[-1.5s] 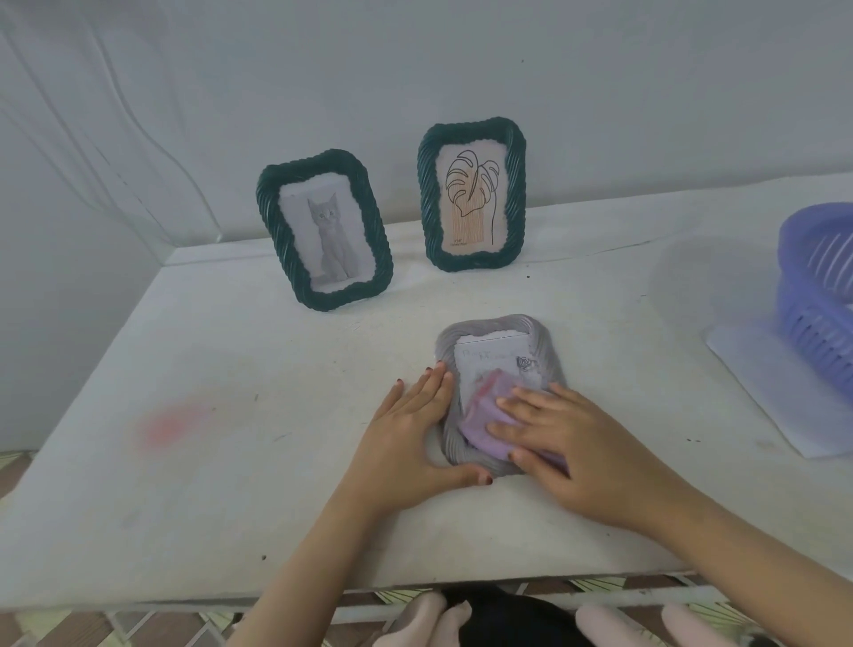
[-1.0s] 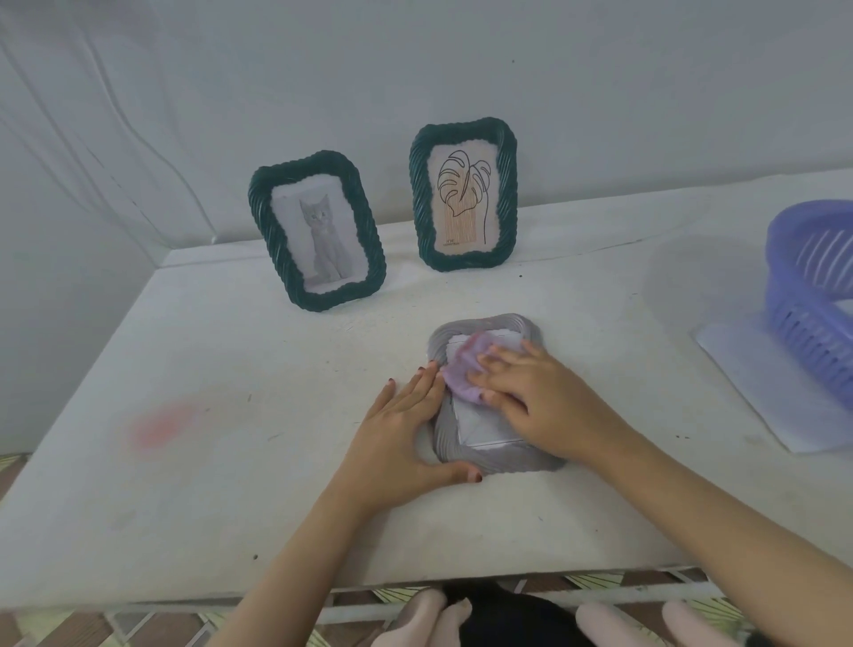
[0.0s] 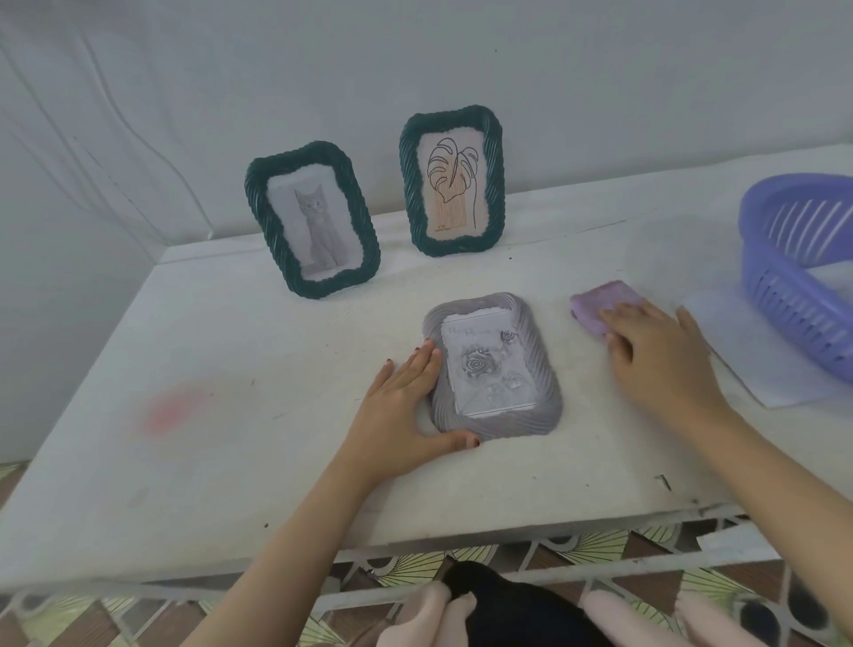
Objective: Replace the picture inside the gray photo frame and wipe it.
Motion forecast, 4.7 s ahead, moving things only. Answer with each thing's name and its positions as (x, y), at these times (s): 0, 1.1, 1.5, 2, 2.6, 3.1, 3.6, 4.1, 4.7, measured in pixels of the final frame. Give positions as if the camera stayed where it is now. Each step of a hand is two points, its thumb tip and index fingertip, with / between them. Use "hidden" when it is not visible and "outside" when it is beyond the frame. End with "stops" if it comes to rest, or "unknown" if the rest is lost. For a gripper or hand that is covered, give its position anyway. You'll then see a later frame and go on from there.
gray photo frame: (492, 365) (519, 368) (552, 353) (612, 310) (614, 182) (605, 195) (606, 198) stops
purple cloth: (604, 308) (658, 323) stops
purple plastic basket: (806, 267) (806, 267) (806, 267) (806, 267) (806, 267) (806, 267) (806, 267) (806, 267) outside
left hand: (479, 440)/(440, 340) (465, 391)/(462, 324) (502, 367)/(510, 305) (555, 320)/(567, 251) (557, 200)/(568, 100) (549, 208)/(566, 115) (550, 211)/(556, 130) (672, 297)/(675, 270) (692, 319)/(678, 275)
right hand: (616, 336)/(608, 317) (573, 396)/(592, 308) (611, 340)/(641, 273) (730, 252)/(724, 196) (730, 114)/(707, 83) (705, 119)/(673, 111) (704, 127)/(693, 110) (778, 277)/(755, 226) outside

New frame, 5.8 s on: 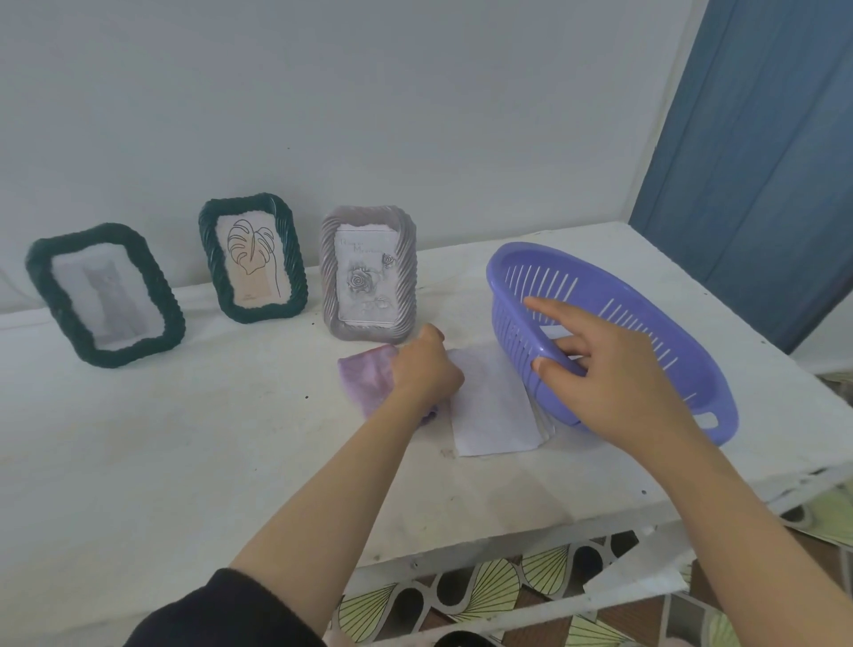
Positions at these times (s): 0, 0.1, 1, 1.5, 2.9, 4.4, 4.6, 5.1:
purple plastic basket: (610, 340) (609, 341) (617, 339) (599, 351) (589, 360) stops
stack of paper pictures with rose print: (492, 399) (492, 399) (488, 396) (414, 307) (412, 413) (575, 358) (579, 369) (568, 373)
left hand: (444, 369)/(436, 338) (444, 369)/(434, 342) (457, 363)/(456, 348) (376, 292)/(395, 258) (424, 450)/(375, 403) (509, 388)/(495, 338) (508, 383)/(496, 332) (506, 373)/(497, 322)
right hand: (533, 354)/(524, 295) (532, 358)/(524, 295) (546, 348)/(545, 278) (505, 395)/(501, 320) (460, 476)/(454, 433) (600, 342)/(579, 314) (599, 352)/(578, 326) (582, 367)/(567, 337)

